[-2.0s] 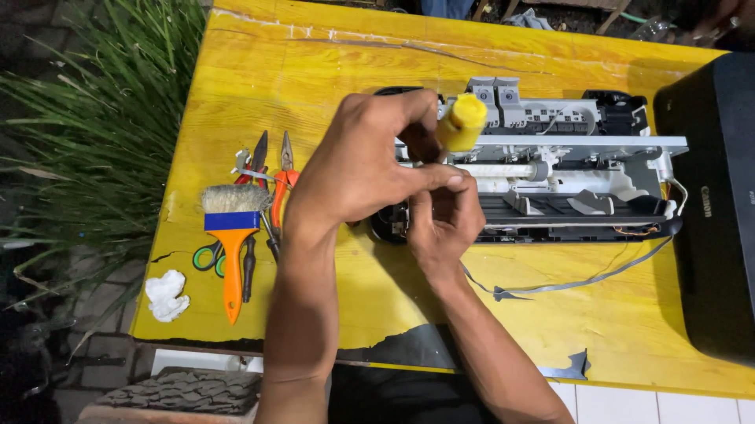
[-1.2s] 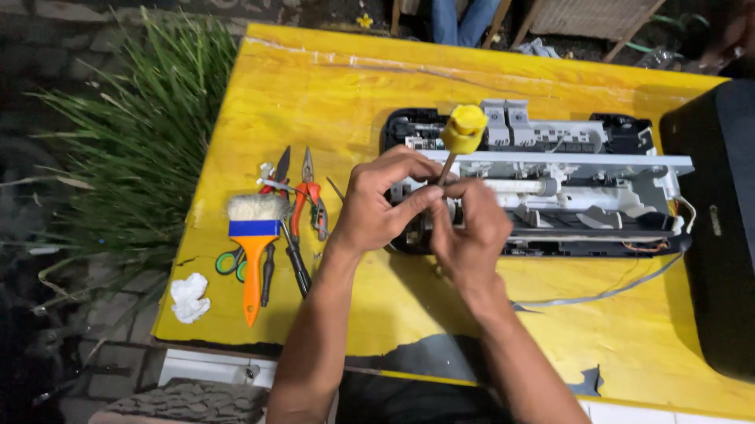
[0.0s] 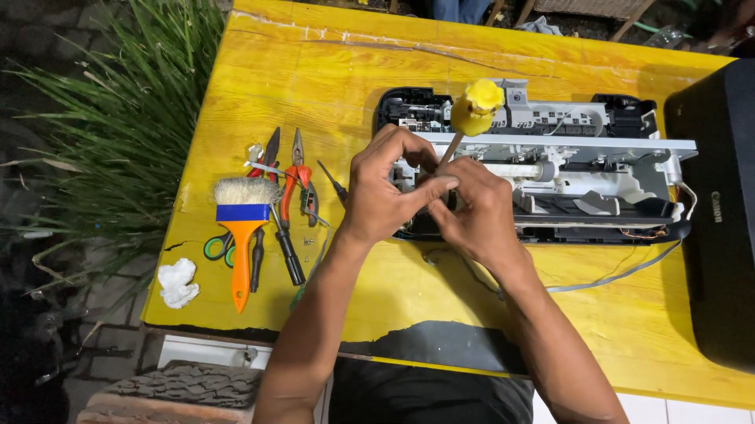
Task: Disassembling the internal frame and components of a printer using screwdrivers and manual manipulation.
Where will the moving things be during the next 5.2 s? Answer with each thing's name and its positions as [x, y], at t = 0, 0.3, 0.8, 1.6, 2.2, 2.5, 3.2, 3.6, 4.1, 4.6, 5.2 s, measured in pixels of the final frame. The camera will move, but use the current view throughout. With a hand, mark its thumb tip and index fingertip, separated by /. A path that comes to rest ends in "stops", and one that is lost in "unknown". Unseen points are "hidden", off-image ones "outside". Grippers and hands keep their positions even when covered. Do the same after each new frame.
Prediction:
long yellow-handled screwdriver: [457, 140] [469, 138] [450, 140] [443, 142] [440, 140] [453, 137] [501, 121] [573, 99] [599, 108] [569, 97] [435, 122]
small metal screw: hidden hidden hidden hidden hidden hidden hidden hidden [429, 205] [429, 196] [369, 233]
left hand: [457, 179]/[438, 161] [453, 176]/[450, 169] [442, 178]/[444, 169] [449, 183]/[435, 161] [451, 184]/[430, 162] [446, 177]/[438, 169] [443, 177]/[442, 155] [409, 197]/[433, 178] [431, 222]/[434, 200] [430, 205]/[431, 194] [375, 236]/[376, 234]
right hand: [428, 180]/[431, 193] [431, 185]/[432, 191] [418, 188]/[427, 185] [422, 193]/[428, 192] [419, 195]/[427, 188] [425, 191]/[435, 195] [437, 177]/[442, 184] [483, 157]/[477, 154] [514, 146]/[507, 139] [447, 173]/[480, 136] [376, 212]/[374, 188]

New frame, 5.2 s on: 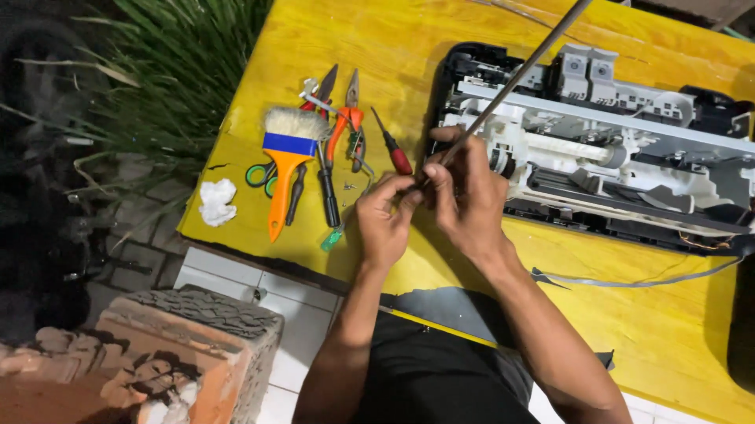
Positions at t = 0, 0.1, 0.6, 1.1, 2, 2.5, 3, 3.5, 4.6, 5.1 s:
long yellow-handled screwdriver: [521, 73] [524, 75] [475, 72] [489, 66] [578, 50] [581, 50] [557, 53] [554, 55] [549, 47] [544, 55]
left hand: [423, 190]/[425, 187] [411, 189]/[411, 182] [363, 181]/[359, 178] [356, 167]/[356, 166] [552, 107]/[552, 86] [502, 110]/[510, 105] [500, 121]/[509, 109] [502, 121]/[499, 122] [499, 120]/[498, 122] [487, 129]/[501, 73]
right hand: [437, 160]/[441, 134] [430, 162]/[435, 139] [402, 174]/[406, 151] [407, 175]/[415, 149] [570, 113]/[568, 91] [523, 83]/[537, 85] [511, 90]/[522, 91] [512, 92]/[517, 92] [508, 93]/[515, 91] [500, 97]/[503, 101]

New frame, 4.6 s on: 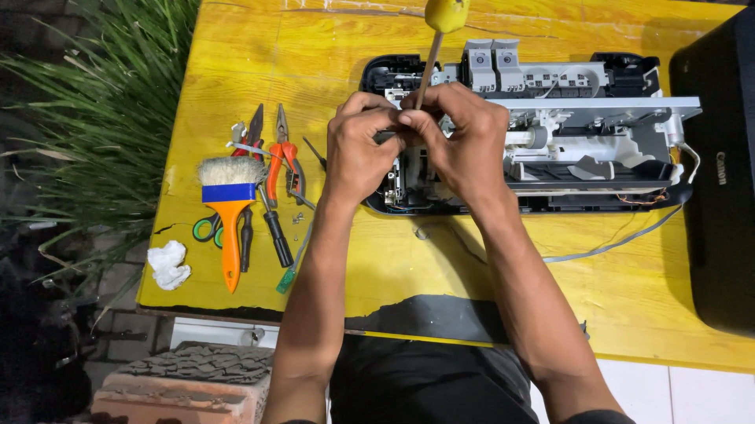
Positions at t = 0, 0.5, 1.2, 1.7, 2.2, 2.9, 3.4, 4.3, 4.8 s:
long yellow-handled screwdriver: [432, 57] [423, 67] [428, 66] [424, 81] [439, 38] [432, 40] [423, 43] [438, 46] [434, 58]
left hand: [413, 130]/[411, 132] [404, 140]/[398, 88] [409, 39]/[425, 58] [450, 26]/[439, 38] [458, 33]/outside [427, 32]/outside [468, 53]/[401, 21] [484, 50]/[417, 19] [430, 88]/[428, 74]
right hand: [403, 108]/[408, 105] [394, 114]/[400, 117] [400, 118]/[412, 126] [413, 110]/[427, 133] [419, 94]/[429, 107] [406, 100]/[418, 106] [410, 107]/[428, 105] [419, 106]/[441, 117] [413, 114]/[410, 110]

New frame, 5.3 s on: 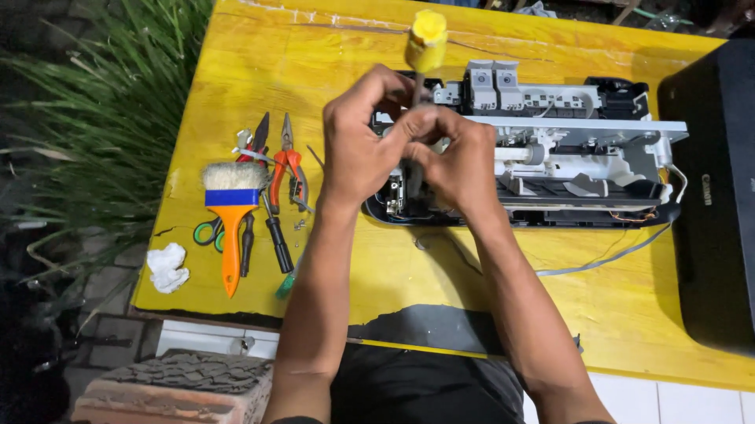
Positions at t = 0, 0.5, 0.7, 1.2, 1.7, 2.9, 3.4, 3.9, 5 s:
left hand: [439, 110]/[418, 98] [423, 128]/[405, 116] [430, 128]/[414, 110] [421, 126]/[416, 107] [437, 132]/[419, 112] [438, 133]/[412, 113] [423, 127]/[413, 114] [419, 126]/[420, 112] [439, 137]/[413, 109]
right hand: [397, 142]/[409, 136] [398, 135]/[406, 142] [416, 130]/[416, 141] [397, 139]/[407, 147] [421, 141]/[412, 144] [409, 137]/[415, 138] [399, 137]/[403, 134] [402, 137]/[412, 139] [423, 142]/[419, 148]

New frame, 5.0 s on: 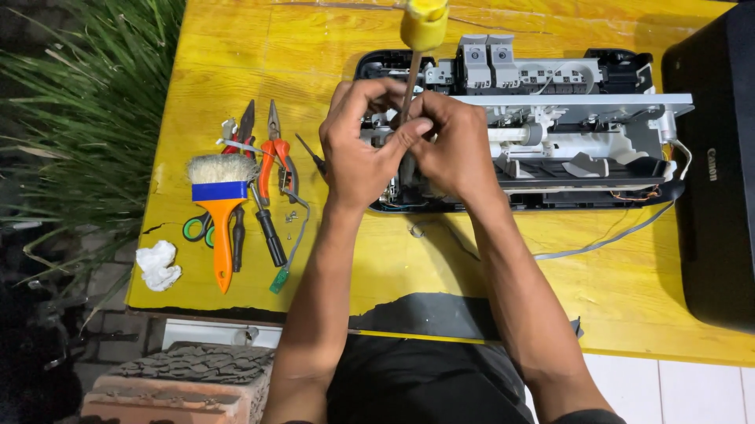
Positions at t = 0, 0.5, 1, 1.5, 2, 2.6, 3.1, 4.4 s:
left hand: [429, 121]/[401, 92] [424, 119]/[399, 86] [422, 113]/[392, 90] [413, 111]/[398, 92] [412, 114]/[408, 94] [415, 111]/[404, 90] [414, 114]/[414, 99] [424, 115]/[396, 101]
right hand: [414, 127]/[410, 133] [406, 131]/[397, 111] [398, 127]/[404, 124] [400, 125]/[395, 115] [401, 115]/[406, 118] [401, 110]/[405, 125] [393, 119]/[405, 120] [405, 119]/[403, 127]

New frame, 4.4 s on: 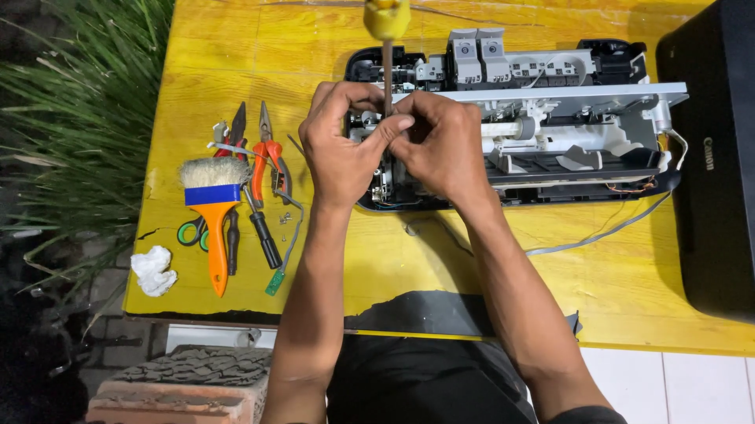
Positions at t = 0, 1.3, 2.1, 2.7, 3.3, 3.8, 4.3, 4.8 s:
long yellow-handled screwdriver: [387, 59] [472, 56] [514, 56] [446, 69] [323, 136] [318, 142] stops
small metal screw: hidden hidden [382, 136] [340, 130] [279, 221] [265, 228] hidden hidden
left hand: [411, 112]/[382, 99] [391, 146]/[400, 121] [383, 142]/[379, 121] [342, 134]/[335, 127] [275, 225]/[273, 218] [262, 231]/[263, 220] [279, 216]/[281, 211] [277, 212]/[277, 206]
right hand: [392, 117]/[391, 125] [439, 81]/[441, 66] [473, 66]/[478, 62] [408, 91]/[442, 41] [300, 191]/[306, 143] [302, 206]/[302, 168] stops

